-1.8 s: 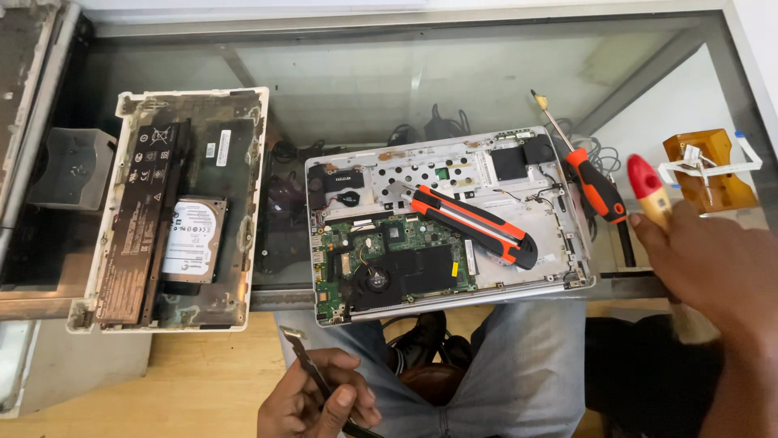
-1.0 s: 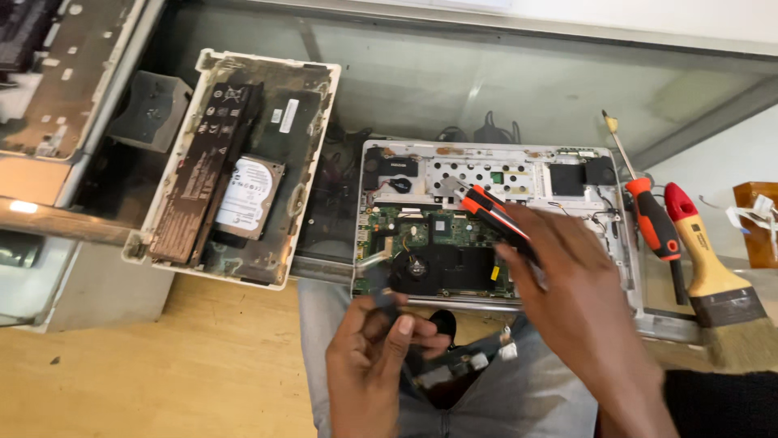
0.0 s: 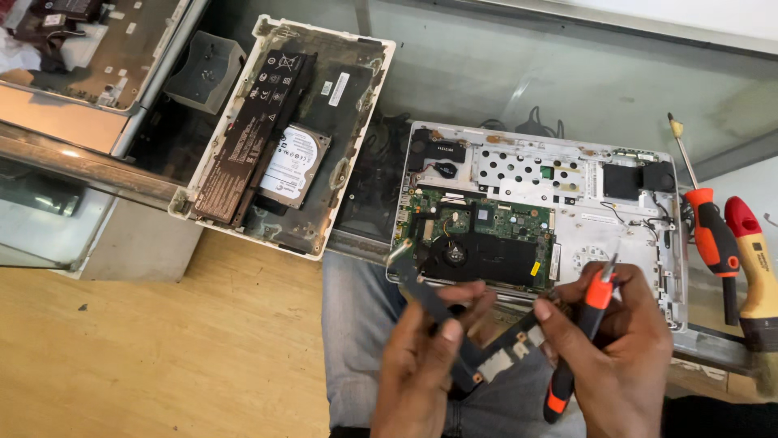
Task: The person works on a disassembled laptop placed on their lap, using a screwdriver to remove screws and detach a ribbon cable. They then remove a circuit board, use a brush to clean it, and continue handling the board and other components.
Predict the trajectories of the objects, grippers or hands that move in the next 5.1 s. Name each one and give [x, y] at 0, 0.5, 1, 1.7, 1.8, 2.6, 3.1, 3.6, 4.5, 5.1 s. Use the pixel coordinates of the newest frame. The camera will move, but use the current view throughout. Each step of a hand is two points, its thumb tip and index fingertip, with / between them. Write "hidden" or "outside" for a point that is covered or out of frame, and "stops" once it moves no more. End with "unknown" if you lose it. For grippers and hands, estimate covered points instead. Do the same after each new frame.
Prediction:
orange and black utility knife: [581, 331] [532, 364] [508, 362] [514, 372] [523, 366] [546, 380] [526, 376] [525, 368] [568, 404] [503, 369]
L-shaped circuit board: [468, 359] [436, 322] [440, 313] [441, 315] [442, 316] [429, 316] [433, 316] [437, 316] [366, 357] [445, 330]
left hand: [459, 331]/[466, 304] [436, 320]/[437, 294] [445, 322]/[449, 302] [449, 319]/[452, 305] [449, 319]/[451, 307] [429, 312]/[431, 290] [440, 319]/[438, 300] [441, 324]/[440, 305] [385, 303]/[387, 339] [374, 291]/[471, 286]
right hand: [540, 311]/[579, 298] [510, 379]/[524, 333] [490, 361]/[502, 338] [485, 367]/[500, 344] [490, 361]/[504, 338] [552, 373]/[529, 341] [509, 370]/[473, 344] [477, 382]/[488, 358] [506, 382]/[518, 398] [467, 345]/[464, 337]

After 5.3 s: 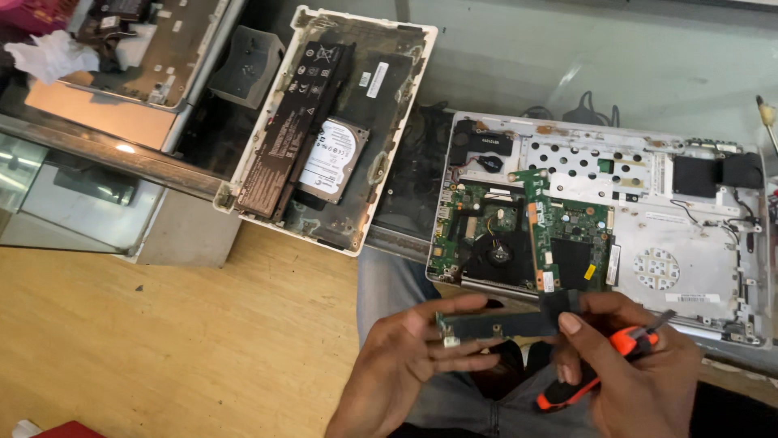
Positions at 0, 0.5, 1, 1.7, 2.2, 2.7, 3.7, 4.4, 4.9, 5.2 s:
orange and black utility knife: [602, 363] [575, 387] hidden hidden hidden hidden hidden hidden hidden hidden
L-shaped circuit board: [550, 314] [554, 250] [610, 249] [593, 246] [600, 242] [606, 240] [630, 244] [640, 248] [635, 250] [617, 250]
left hand: [422, 315]/[481, 312] [473, 324]/[498, 286] [532, 340]/[543, 287] [524, 329]/[532, 284] [532, 329]/[540, 285] [539, 329]/[546, 285] [549, 333]/[559, 290] [555, 337]/[563, 291] [548, 340]/[556, 295] [519, 322]/[542, 282]
right hand: [567, 322]/[576, 316] [578, 374]/[547, 390] [545, 353]/[544, 353] [532, 342]/[534, 342] [539, 343]/[538, 340] [542, 344]/[539, 339] [561, 348]/[556, 350] [560, 351]/[557, 357] [560, 347]/[559, 349] [577, 368]/[573, 355]

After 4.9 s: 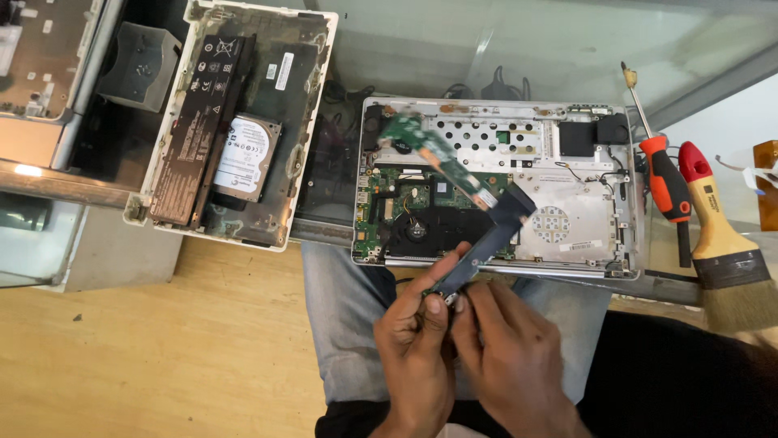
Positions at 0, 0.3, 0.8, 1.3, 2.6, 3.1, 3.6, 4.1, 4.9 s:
orange and black utility knife: hidden hidden hidden [553, 345] [543, 343] [532, 335] [525, 333] [504, 337] [477, 342]
L-shaped circuit board: [506, 214] [501, 216] [501, 289] [512, 310] [528, 300] [523, 291] [518, 290] [510, 274] [532, 295]
left hand: [439, 305]/[453, 264] [423, 293]/[447, 253] [424, 307]/[455, 292] [420, 310]/[454, 299] [416, 302]/[451, 296] [411, 300]/[445, 293] [408, 299]/[440, 293] [404, 295]/[439, 282] [422, 298]/[454, 292]
right hand: [463, 309]/[465, 311] [478, 325]/[477, 314] [464, 344]/[457, 332] [473, 334]/[462, 331] [462, 337]/[441, 328] [456, 332]/[445, 323] [439, 346]/[448, 327] [471, 351]/[452, 332] [452, 362]/[459, 359]

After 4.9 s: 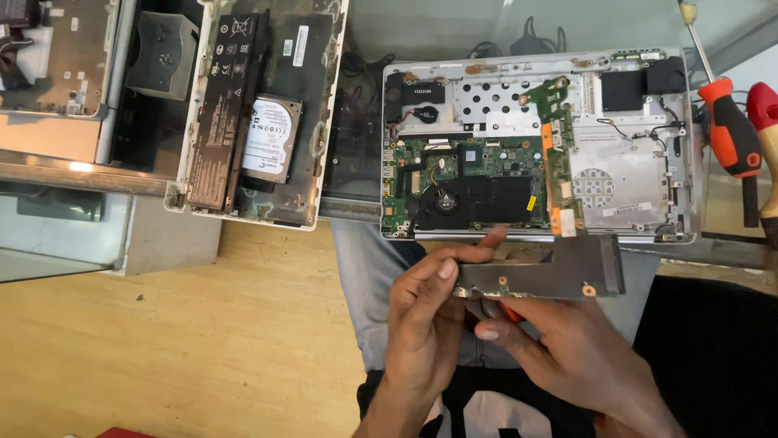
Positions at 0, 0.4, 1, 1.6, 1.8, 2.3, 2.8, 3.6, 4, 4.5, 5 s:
orange and black utility knife: [513, 313] [516, 321] [525, 318] [519, 314] [529, 308] [554, 295] [551, 305] [560, 304] [565, 302] [582, 305] [592, 307]
L-shaped circuit board: [574, 263] [597, 303] [600, 281] [589, 284] [545, 214] [566, 189] [532, 181] [521, 168] [525, 169] [529, 175] [482, 167]
left hand: [454, 270]/[487, 263] [465, 277]/[502, 274] [469, 279]/[505, 272] [464, 276]/[498, 270] [450, 263]/[476, 243] [481, 274]/[496, 242] [491, 273]/[499, 249] [498, 284]/[524, 256] [495, 282]/[512, 257] [496, 285]/[521, 266] [468, 279]/[482, 262]
right hand: [487, 333]/[494, 329] [491, 329]/[475, 295] [494, 331]/[482, 307] [485, 326]/[476, 282] [508, 296]/[495, 280] [500, 283]/[511, 281] [508, 281]/[510, 274] [546, 300]/[546, 284] [537, 297]/[535, 289] [542, 306]/[558, 298] [556, 308]/[561, 292]

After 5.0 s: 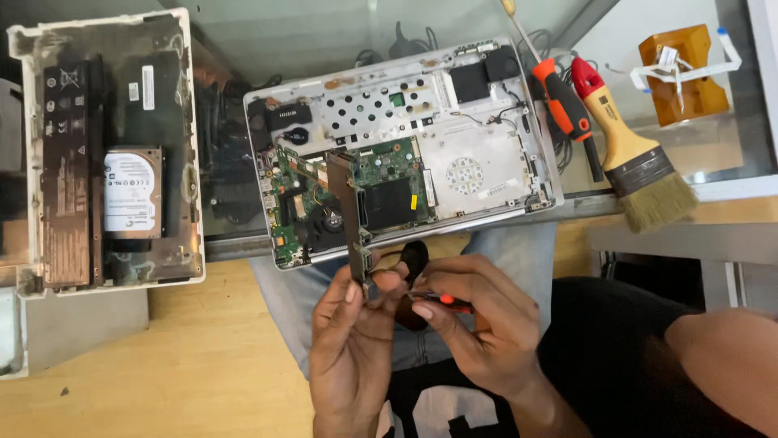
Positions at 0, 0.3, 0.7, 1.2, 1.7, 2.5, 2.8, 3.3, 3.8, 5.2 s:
L-shaped circuit board: [344, 185] [355, 189] [351, 199] [365, 192] [396, 203] [409, 210] [407, 204] [413, 208] [408, 210] [398, 204]
left hand: [356, 298]/[367, 277] [360, 299]/[379, 277] [366, 301]/[380, 287] [380, 299]/[395, 285] [392, 326]/[409, 310] [381, 337]/[404, 316] [383, 328]/[401, 303] [378, 328]/[400, 305] [381, 331]/[402, 319] [392, 333]/[406, 312]
right hand: [420, 312]/[426, 294] [417, 310]/[421, 296] [417, 312]/[419, 299] [433, 302]/[429, 289] [428, 317]/[430, 303] [423, 322]/[425, 310] [418, 324]/[418, 313] [411, 327]/[412, 315] [415, 320]/[420, 309] [417, 326]/[423, 312]

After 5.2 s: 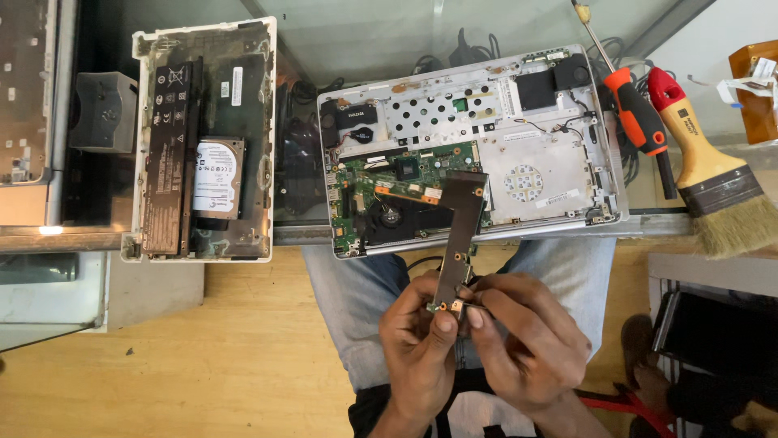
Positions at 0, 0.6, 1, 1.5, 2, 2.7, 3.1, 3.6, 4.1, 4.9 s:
orange and black utility knife: hidden hidden hidden [531, 307] [482, 357] [482, 351] [472, 378] [470, 365] [476, 358] [576, 297]
L-shaped circuit board: [462, 201] [492, 218] [466, 212] [473, 204] [462, 211] [437, 200] [446, 194] [437, 197] [430, 201] [459, 259]
left hand: [448, 322]/[460, 306] [439, 330]/[458, 318] [436, 325]/[457, 306] [424, 323]/[453, 306] [391, 368]/[438, 343] [395, 346]/[434, 322] [409, 355]/[442, 330] [407, 352]/[432, 333] [406, 351]/[425, 329] [453, 346]/[458, 353]
right hand: [473, 319]/[479, 307] [474, 324]/[479, 314] [464, 336]/[466, 322] [555, 311]/[546, 305] [450, 373]/[446, 367] [470, 361]/[463, 330] [447, 368]/[448, 335] [445, 365]/[447, 332] [437, 372]/[443, 341] [544, 292]/[570, 292]

